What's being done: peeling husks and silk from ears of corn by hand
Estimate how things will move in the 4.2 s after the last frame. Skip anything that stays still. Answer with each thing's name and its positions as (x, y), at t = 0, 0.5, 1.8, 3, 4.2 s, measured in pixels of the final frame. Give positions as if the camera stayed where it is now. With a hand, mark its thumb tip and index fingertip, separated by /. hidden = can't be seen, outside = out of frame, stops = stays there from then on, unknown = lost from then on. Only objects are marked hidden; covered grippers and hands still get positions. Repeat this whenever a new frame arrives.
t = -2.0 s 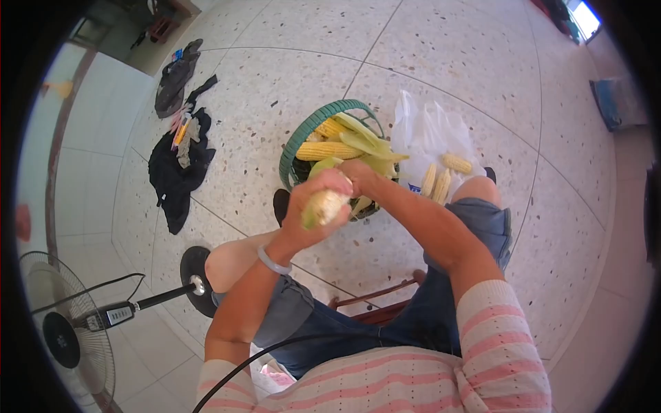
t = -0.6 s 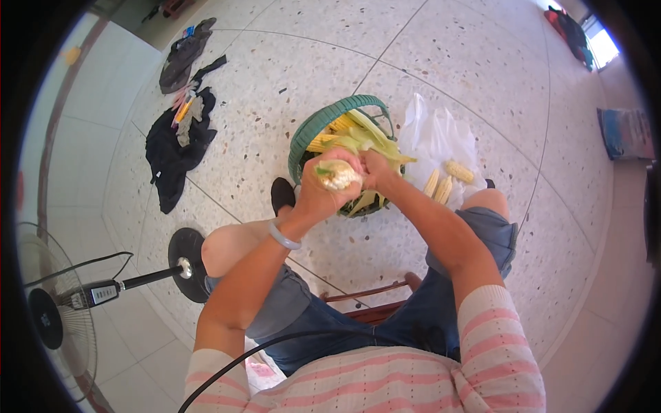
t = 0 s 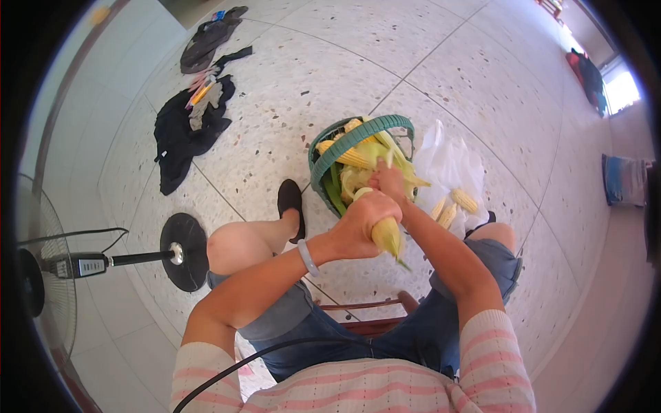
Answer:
pale white ear of corn: (382, 227) (388, 255) (410, 297) (373, 227) (336, 190)
left hand: (391, 243)/(398, 229) (388, 265)/(396, 255) (413, 290)/(415, 281) (395, 236)/(391, 223) (354, 180)/(343, 163)
right hand: (380, 157)/(378, 169) (356, 190)/(361, 201) (378, 173)/(376, 175) (422, 200)/(416, 166) (390, 191)/(392, 186)

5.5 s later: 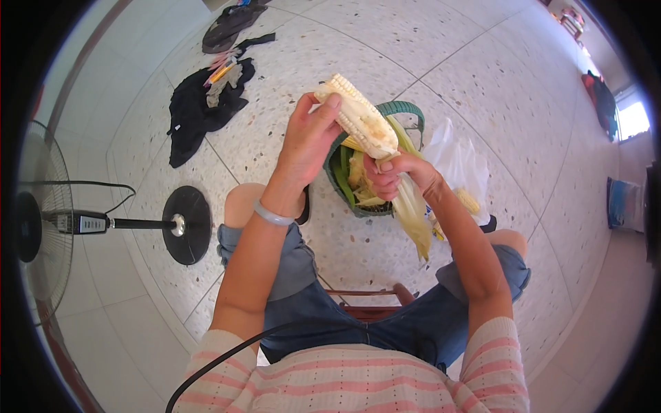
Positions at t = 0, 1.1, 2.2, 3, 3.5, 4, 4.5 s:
pale white ear of corn: (358, 117) (391, 153) (353, 135) (305, 122) (333, 124) (405, 124) (462, 164)
bunch of pale corn husks: (411, 212) (357, 153) (381, 193) stops
left hand: (329, 97)/(339, 90) (407, 157)/(396, 141) (341, 101)/(362, 108) (227, 100)/(297, 90) (268, 86)/(329, 92) (365, 93)/(392, 94) (391, 123)/(396, 129)
right hand: (385, 170)/(377, 167) (344, 190)/(346, 164) (381, 135)/(383, 128) (381, 166)/(381, 158) (383, 140)/(366, 141) (437, 138)/(404, 140) (466, 171)/(454, 174)

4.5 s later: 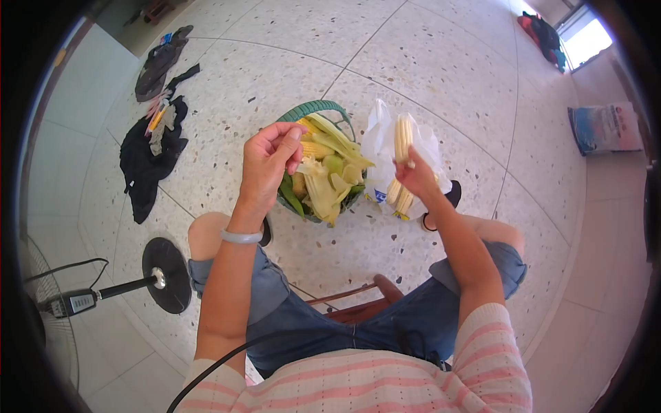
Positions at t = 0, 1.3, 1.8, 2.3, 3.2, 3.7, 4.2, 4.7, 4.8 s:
yellow ear of corn with green husk: hidden (321, 175) (316, 175) (311, 177) (302, 168) (309, 154) (307, 170) (311, 173) (312, 169)
left hand: (299, 131)/(307, 135) (239, 125)/(252, 136) (245, 130)/(255, 139) (290, 171)/(294, 164) (304, 170)/(295, 151) (309, 146)/(310, 131) (306, 139)/(316, 136) (315, 131)/(323, 135) (319, 132)/(322, 133)
right hand: (410, 147)/(399, 153) (307, 188)/(312, 190) (304, 166)/(305, 172) (315, 165)/(315, 171) (307, 193)/(299, 166) (309, 164)/(315, 152) (320, 109)/(321, 135) (329, 114)/(329, 138) (331, 116)/(331, 138)

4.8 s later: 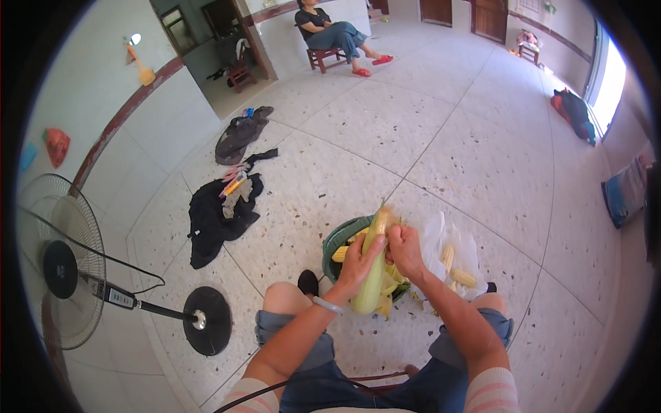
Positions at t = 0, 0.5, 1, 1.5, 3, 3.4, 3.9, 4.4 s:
yellow ear of corn with green husk: (372, 264) (371, 264) (378, 263) (402, 262) (360, 271) (345, 264) (335, 251) (348, 257)
left hand: (381, 237)/(382, 238) (381, 241)/(374, 237) (389, 242)/(380, 240) (400, 257)/(388, 248) (362, 261)/(355, 259) (334, 235)/(332, 234) (314, 223)/(319, 230) (350, 248)/(344, 248)
right hand: (391, 226)/(389, 242) (391, 227)/(386, 238) (390, 231)/(382, 240) (398, 241)/(393, 244) (375, 253)/(374, 246) (363, 295)/(355, 267) (358, 279)/(364, 252) (362, 275)/(364, 259)

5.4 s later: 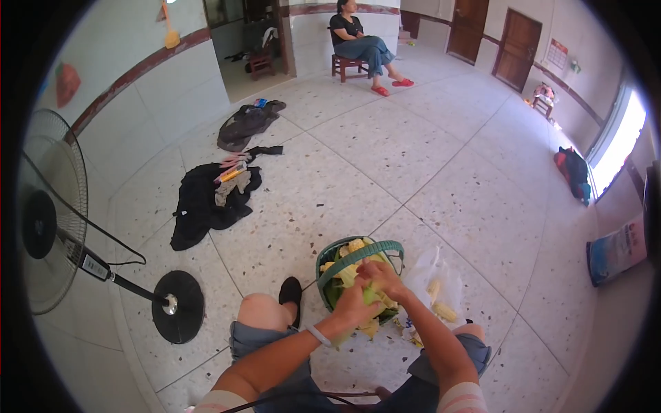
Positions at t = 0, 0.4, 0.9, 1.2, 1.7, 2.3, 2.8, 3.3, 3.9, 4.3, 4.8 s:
yellow ear of corn with green husk: (359, 303) (369, 307) (382, 302) (365, 305) (354, 330) (371, 306) (365, 288) (368, 294) (351, 270) (342, 272) (352, 273)
left hand: (383, 306)/(374, 284) (386, 315)/(382, 270) (395, 314)/(390, 290) (379, 316)/(376, 297) (377, 328)/(370, 333) (381, 284)/(383, 288) (375, 300)/(365, 279) (384, 298)/(378, 283) (365, 266)/(349, 254) (359, 255)/(343, 250) (360, 266)/(354, 258)
right hand: (363, 269)/(362, 265) (378, 288)/(379, 284) (420, 264)/(410, 256) (406, 295)/(397, 275) (383, 315)/(387, 309) (380, 285)/(384, 285) (370, 295)/(377, 290) (369, 295)/(377, 285) (369, 298)/(377, 268) (346, 300)/(353, 279) (357, 294)/(355, 281)

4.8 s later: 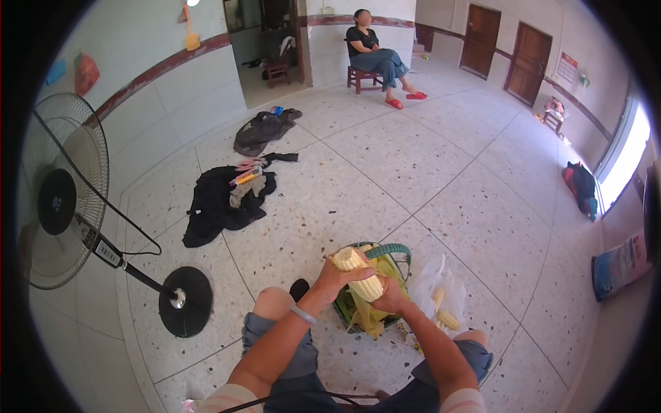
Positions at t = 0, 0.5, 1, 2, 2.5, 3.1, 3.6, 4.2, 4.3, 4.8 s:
yellow ear of corn with green husk: (358, 274) (346, 268) (387, 287) (357, 289) (381, 289) (376, 289) (377, 289) (373, 291) (372, 289) (369, 277)
left hand: (367, 266)/(362, 258) (357, 254)/(352, 250) (394, 283)/(391, 278) (369, 280)/(373, 270) (393, 290)/(385, 264) (394, 296)/(387, 266) (395, 287)/(386, 261) (395, 284)/(385, 268) (394, 281)/(384, 267) (384, 272)/(375, 260)
right hand: (362, 295)/(361, 282) (346, 298)/(353, 280) (354, 290)/(361, 270) (360, 284)/(354, 283) (401, 270)/(388, 271) (397, 272)/(396, 273) (395, 269)/(394, 264) (393, 276)/(393, 275) (397, 273)/(397, 273) (391, 272)/(395, 277)

